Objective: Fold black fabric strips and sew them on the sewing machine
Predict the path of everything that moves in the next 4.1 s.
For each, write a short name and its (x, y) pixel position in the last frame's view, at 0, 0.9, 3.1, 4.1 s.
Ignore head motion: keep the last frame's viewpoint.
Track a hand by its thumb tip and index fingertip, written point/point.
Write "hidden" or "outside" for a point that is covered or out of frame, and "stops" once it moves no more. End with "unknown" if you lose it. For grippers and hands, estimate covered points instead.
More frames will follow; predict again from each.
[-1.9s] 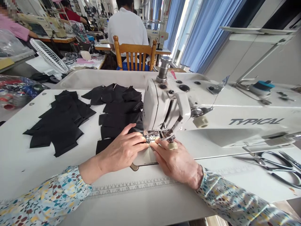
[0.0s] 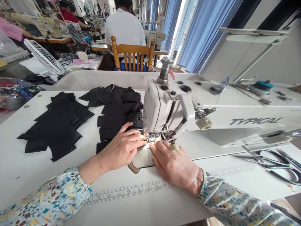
black fabric strip: (59, 138) (59, 138) (49, 136) (47, 146)
left hand: (134, 143)/(148, 146) (137, 139)/(146, 140) (57, 157)/(63, 147) (54, 159)/(58, 159)
right hand: (155, 155)/(153, 149) (158, 174)/(148, 167) outside (60, 159)/(61, 155)

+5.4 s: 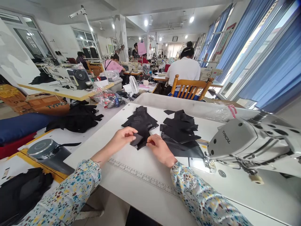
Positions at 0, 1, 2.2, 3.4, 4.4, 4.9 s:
black fabric strip: (141, 137) (217, 206) outside outside outside (208, 224)
left hand: (135, 136)/(136, 132) outside/(221, 210) (230, 217)/(219, 196) (225, 217)/(230, 225) outside (221, 210)/(206, 205)
right hand: (149, 145)/(148, 146) (239, 211)/(241, 218) (249, 224)/(244, 223) outside unknown

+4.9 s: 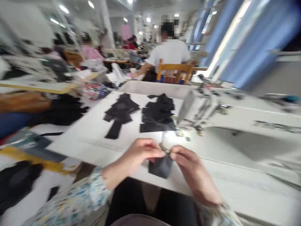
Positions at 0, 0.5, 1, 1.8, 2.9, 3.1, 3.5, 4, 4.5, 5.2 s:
black fabric strip: (161, 166) (161, 160) (156, 126) (162, 149) (161, 147) (162, 147) (160, 148) (160, 147) (158, 142) (162, 139)
left hand: (168, 154)/(162, 156) (162, 142)/(160, 147) (155, 140)/(154, 143) (162, 164)/(162, 172) (161, 165)/(171, 171) (161, 164)/(169, 172) (162, 160)/(165, 173) (169, 164)/(165, 169) (170, 162)/(173, 167) (177, 142)/(180, 146)
right hand: (173, 156)/(174, 160) (170, 144)/(171, 149) (168, 138)/(168, 142) (178, 167)/(178, 171) (179, 168)/(176, 168) (179, 167)/(176, 167) (179, 167)/(174, 167) (179, 166)/(175, 167) (189, 158)/(186, 158) (187, 148)/(179, 144)

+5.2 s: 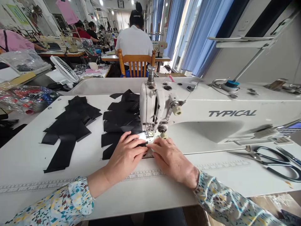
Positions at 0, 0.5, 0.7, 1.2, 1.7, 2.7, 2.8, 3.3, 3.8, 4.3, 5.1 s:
left hand: (144, 148)/(148, 151) (143, 147)/(147, 152) (143, 147)/(146, 151) (143, 147)/(146, 146) (140, 145)/(146, 144) (136, 145)/(148, 145) (136, 145)/(148, 145) (134, 140)/(147, 140) (135, 139)/(148, 140) (134, 140)/(148, 140) (132, 139)/(147, 140)
right hand: (155, 151)/(147, 149) (156, 149)/(147, 145) (154, 150)/(146, 147) (156, 151)/(146, 144) (153, 151)/(145, 147) (154, 151)/(146, 144) (154, 150)/(147, 143) (154, 145)/(146, 139) (154, 143)/(147, 138) (154, 146)/(147, 141) (153, 148)/(147, 142)

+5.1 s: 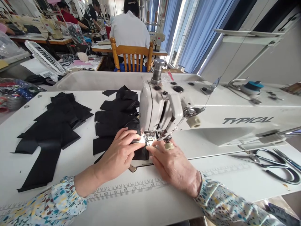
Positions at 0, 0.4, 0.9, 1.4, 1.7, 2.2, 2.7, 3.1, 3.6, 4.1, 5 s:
right hand: (154, 155)/(147, 148) (153, 157)/(147, 149) (154, 154)/(145, 145) (154, 152)/(145, 145) (153, 153)/(145, 145) (154, 152)/(144, 145) (154, 152)/(145, 145) (154, 151)/(144, 143) (155, 152)/(145, 144) (154, 153)/(146, 149) (151, 154)/(152, 157)

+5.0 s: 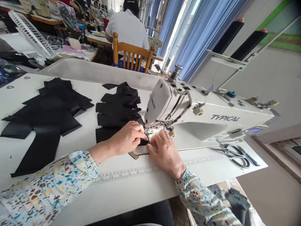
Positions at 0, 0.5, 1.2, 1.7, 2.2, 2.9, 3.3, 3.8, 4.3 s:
black fabric strip: (128, 141) (129, 146) (129, 148) (129, 148) (129, 148) (129, 148) (127, 145) stops
left hand: (137, 134)/(147, 141) (147, 137)/(149, 142) (149, 137)/(150, 142) (149, 138)/(149, 143) (148, 137)/(151, 143) (149, 137)/(148, 142) (140, 139)/(141, 147) (139, 138)/(143, 143) (140, 140)/(145, 145)

